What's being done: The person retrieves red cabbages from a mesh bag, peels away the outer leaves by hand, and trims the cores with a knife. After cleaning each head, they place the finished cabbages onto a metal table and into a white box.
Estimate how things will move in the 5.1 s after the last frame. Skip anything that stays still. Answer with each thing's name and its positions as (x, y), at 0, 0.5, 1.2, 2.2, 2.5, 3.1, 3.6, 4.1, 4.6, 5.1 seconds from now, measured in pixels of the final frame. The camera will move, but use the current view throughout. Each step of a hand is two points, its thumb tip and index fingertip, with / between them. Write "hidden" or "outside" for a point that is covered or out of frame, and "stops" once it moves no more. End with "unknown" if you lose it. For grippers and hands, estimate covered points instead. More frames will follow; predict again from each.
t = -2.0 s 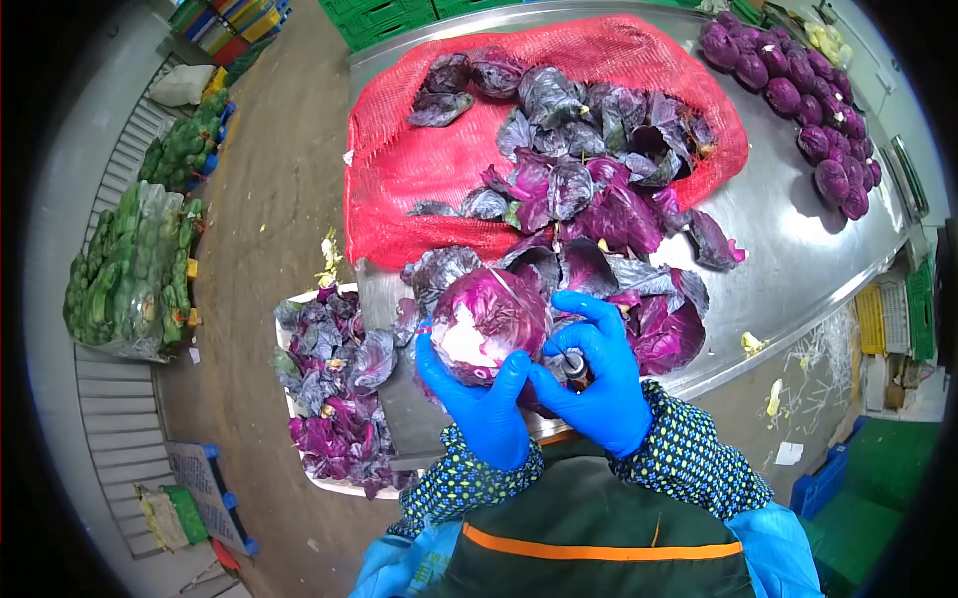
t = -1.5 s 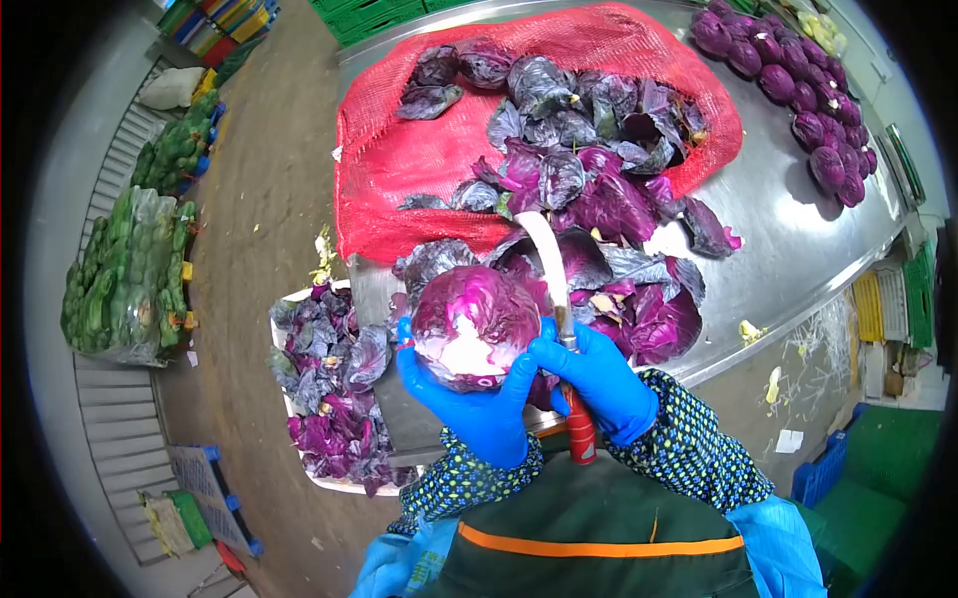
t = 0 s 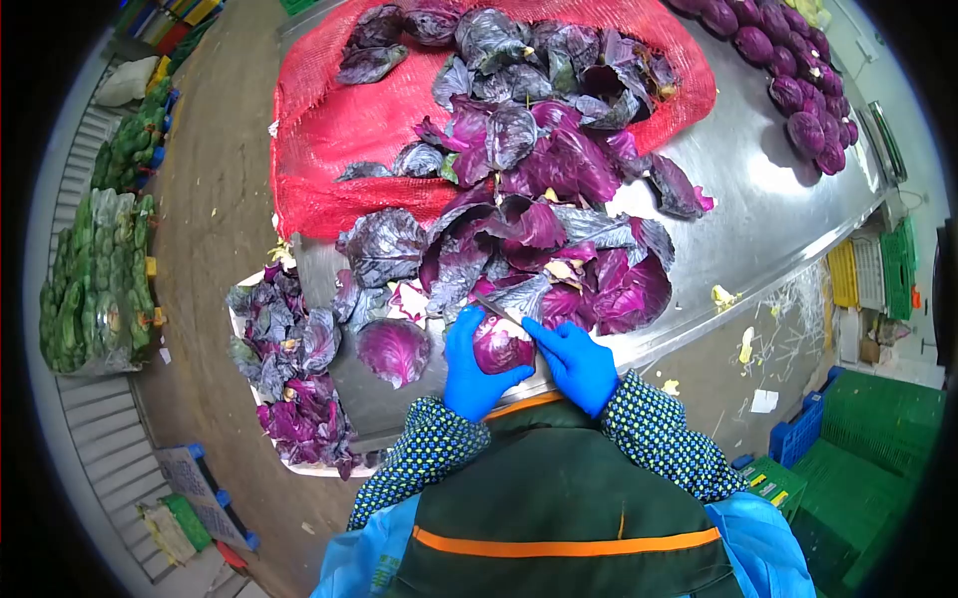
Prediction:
curved knife with red handle: (524, 324) (579, 272) hidden (548, 297) (544, 304) (534, 320) (602, 286) (666, 234) (589, 296) (595, 314)
red cabbage: (503, 345) (473, 361) (454, 352) (460, 353) (463, 353) (462, 355) (420, 351) (394, 349) (513, 297) (478, 335)
left hand: (526, 371)/(478, 311) (497, 412)/(441, 339) (482, 411)/(396, 321) (496, 399)/(412, 344) (498, 400)/(411, 340) (499, 407)/(416, 352) (456, 387)/(429, 304) (390, 332)/(443, 298) (372, 327)/(367, 301) (521, 380)/(436, 294)
right hand: (546, 346)/(531, 316) (549, 280)/(553, 291) (568, 350)/(559, 301) (547, 342)/(540, 304) (572, 321)/(562, 281) (530, 353)/(533, 326) (576, 319)/(574, 304) (630, 262)/(631, 236) (580, 295)/(546, 288) (588, 359)/(585, 308)

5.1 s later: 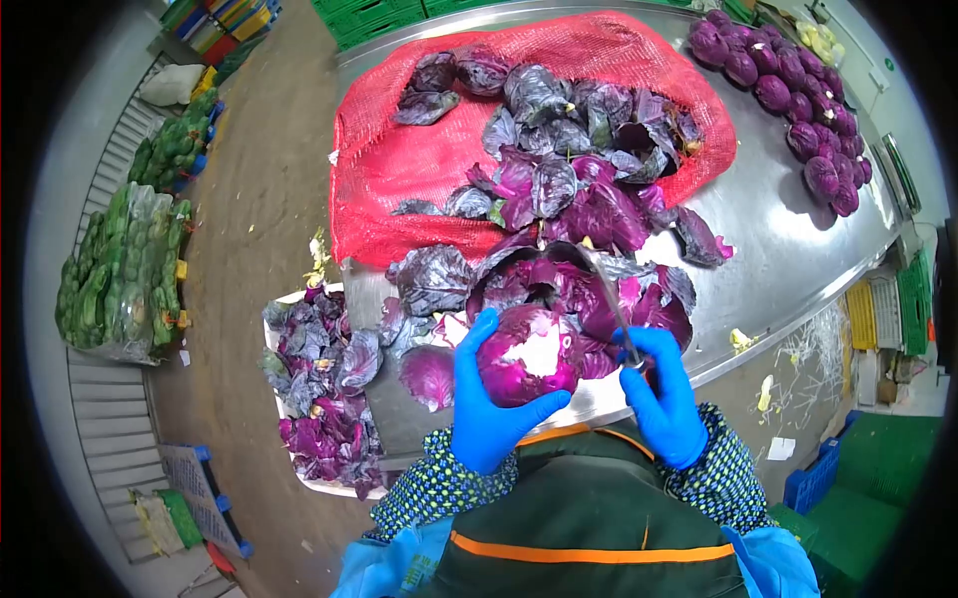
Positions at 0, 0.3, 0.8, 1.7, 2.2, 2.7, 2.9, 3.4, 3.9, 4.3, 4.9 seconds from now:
curved knife with red handle: (627, 341) (556, 370) (595, 312) (627, 295) (594, 325) (619, 318) (637, 312) (629, 322) (604, 326) (617, 302) (629, 304)
red cabbage: (527, 356) (516, 354) (537, 373) (543, 387) (516, 372) (506, 367) (491, 361) (523, 360) (506, 374) (535, 346) (555, 402)
left hand: (561, 397)/(492, 319) (556, 395)/(480, 321) (573, 412)/(507, 339) (572, 442)/(506, 353) (557, 421)/(479, 362) (522, 402)/(450, 330) (442, 368)/(474, 330) (452, 350)/(492, 323) (530, 403)/(561, 357) (485, 326)/(556, 324) (535, 401)/(535, 350)
right hand: (620, 379)/(619, 336) (604, 401)/(572, 366) (612, 362)/(606, 312) (608, 333)/(618, 311) (571, 368)/(569, 349) (597, 360)/(599, 331) (616, 351)/(615, 322) (582, 377)/(596, 316) (593, 349)/(586, 320) (592, 327)/(583, 317) (613, 329)/(603, 296)

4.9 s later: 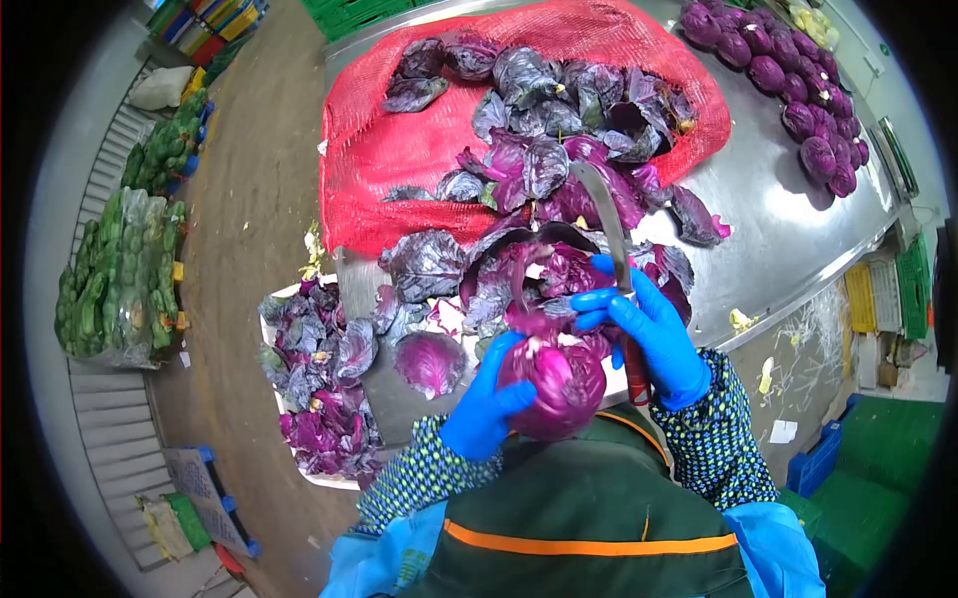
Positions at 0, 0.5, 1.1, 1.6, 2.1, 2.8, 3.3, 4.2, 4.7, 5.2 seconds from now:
curved knife with red handle: (624, 281) (623, 257) (626, 247) (602, 301) (633, 300) (626, 294) (746, 323) (653, 251) (651, 239) (592, 321)
red cabbage: (551, 384) (523, 374) (532, 387) (504, 376) (454, 335) (532, 315) (757, 252) (804, 166) stops
red cabbage: (522, 76) (522, 76) (522, 76) (522, 76) (522, 76) (522, 76) (522, 76) (479, 118) (462, 118) (511, 310)
left hand: (530, 384)/(530, 332) (556, 414)/(491, 325) (563, 412)/(510, 351) (545, 425)/(472, 350) (492, 373)/(461, 318) (429, 331)/(481, 302) (549, 252)/(534, 222) (478, 109)/(459, 77) (436, 123)/(462, 107) (504, 365)/(487, 312)
right hand: (609, 307)/(597, 274) (607, 303)/(616, 249) (612, 319)/(616, 267) (572, 332)/(568, 313) (602, 332)/(602, 310) (608, 315)/(596, 277) (770, 286)/(756, 273) (642, 244)/(635, 245) (629, 245)/(619, 232) (562, 341)/(565, 311)

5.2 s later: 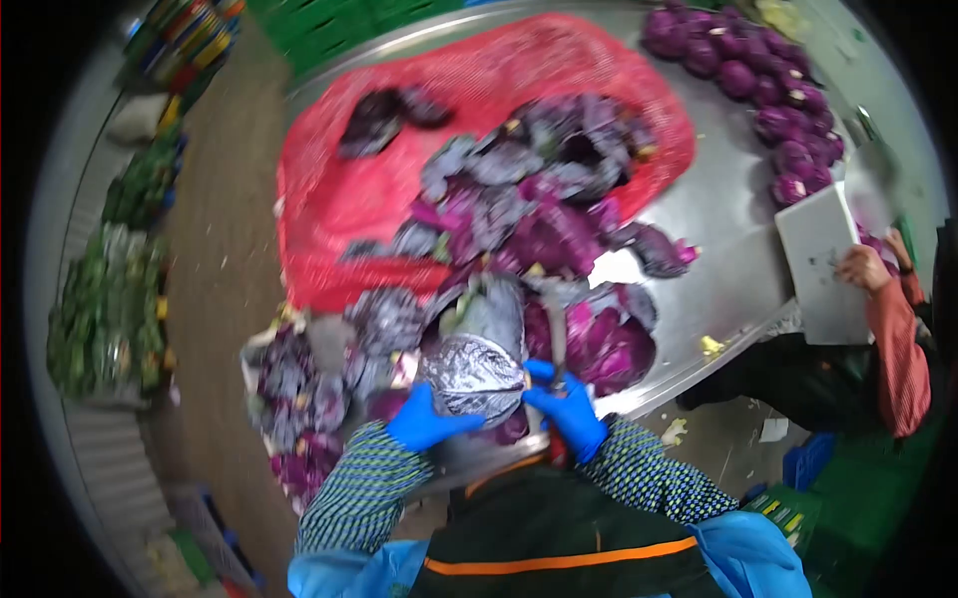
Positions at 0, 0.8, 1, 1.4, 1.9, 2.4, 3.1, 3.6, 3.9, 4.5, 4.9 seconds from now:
curved knife with red handle: (558, 366) (547, 372) (551, 366) (558, 355) (550, 365) (561, 333) (569, 372) (570, 372) (594, 346) (544, 375) (579, 323)
red cabbage: (476, 359) (480, 362) (483, 354) (507, 368) (512, 369) (514, 373) (521, 383) (523, 384) (516, 393) (512, 385) (521, 397)
grey-purple outer cabbage leaf: hidden (474, 369) (475, 368) (428, 374) (371, 289) stops
left hand: (471, 417)/(452, 362) (515, 383)/(504, 361) (512, 378)/(497, 356) (445, 394)/(424, 346) (541, 395)/(498, 339) (533, 407)/(490, 356) (496, 385)/(496, 363) (443, 354)/(433, 339) (522, 427)/(524, 371) (527, 414)/(503, 349) (519, 440)/(506, 378)
right hand: (527, 390)/(531, 357) (548, 408)/(551, 372) (551, 393)/(559, 383) (536, 393)/(548, 350) (570, 400)/(563, 366) (555, 352)/(557, 330) (552, 406)/(562, 369) (557, 400)/(569, 377) (571, 369)/(573, 354) (558, 404)/(554, 368) (554, 333)/(554, 337)

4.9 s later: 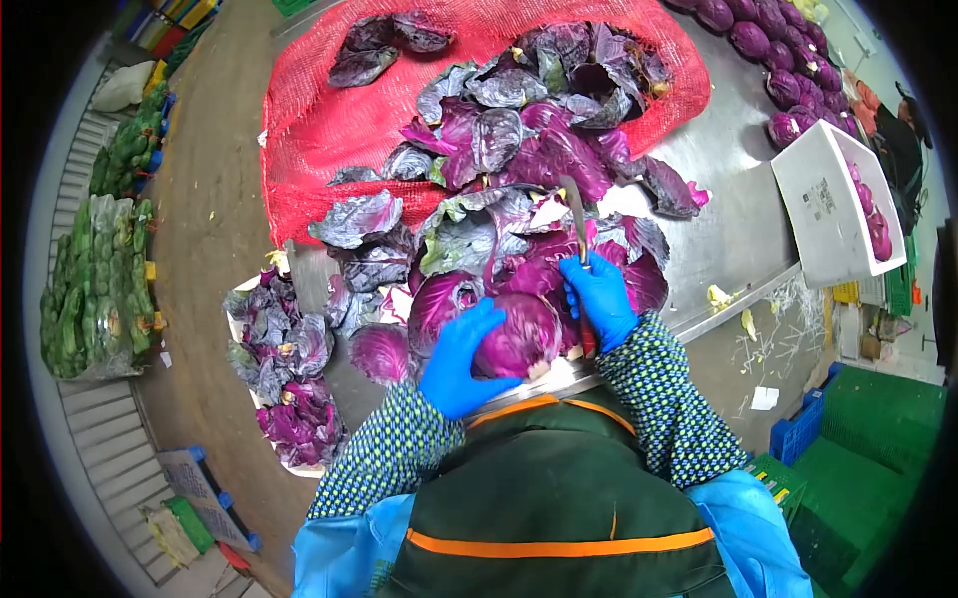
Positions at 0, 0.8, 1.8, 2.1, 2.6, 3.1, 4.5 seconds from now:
curved knife with red handle: (582, 257) (543, 320) (544, 286) (565, 299) (592, 322) (586, 253) (605, 248)
red cabbage: (516, 335) (518, 325) (479, 354) (466, 321) (506, 361) (483, 365) (459, 397)
left hand: (514, 383)/(502, 312) (530, 368)/(486, 293) (481, 396)/(441, 308) (505, 391)/(391, 280) (371, 279)/(380, 262) (458, 360)/(456, 314) (441, 402)/(464, 328)
right hand: (555, 266)/(554, 271) (566, 353)/(558, 319) (547, 281)/(543, 294) (531, 343)/(527, 271) (571, 355)/(544, 312) (553, 283)/(552, 236) (556, 272)/(556, 272)

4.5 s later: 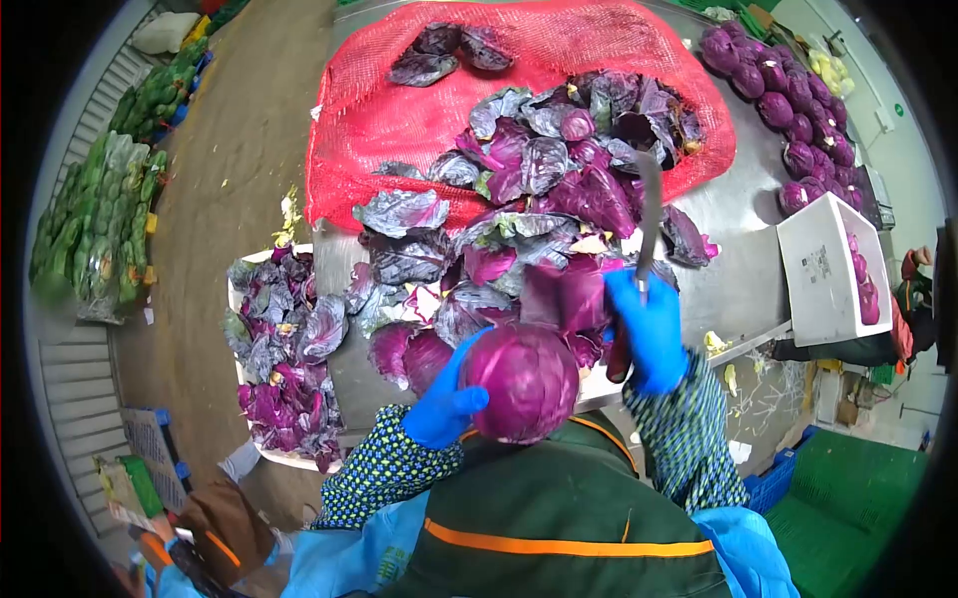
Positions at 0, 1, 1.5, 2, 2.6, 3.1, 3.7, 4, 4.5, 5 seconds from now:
curved knife with red handle: (642, 277) (622, 274) (645, 257) (651, 250) (648, 304) (749, 231) (654, 117) (655, 101) (687, 142) (526, 317)
red cabbage: (519, 383) (429, 296) (429, 306) (425, 314) (564, 321) (739, 197) (762, 91) (762, 91) hidden hidden
red cabbage: hidden hidden hidden hidden hidden hidden hidden (605, 105) (520, 252) (484, 307)
left hand: (488, 391)/(502, 330) (423, 363)/(373, 276) (384, 362)/(382, 290) (451, 362)/(447, 295) (584, 361)/(567, 249) unknown
right hand: (599, 291)/(596, 291) (556, 318)/(569, 287) (591, 276)/(604, 234) (613, 282)/(614, 259) (639, 326)/(608, 274) (772, 210)/(760, 201) (638, 114)/(635, 108) (635, 99)/(631, 93) (669, 158)/(672, 137) (537, 349)/(538, 314)

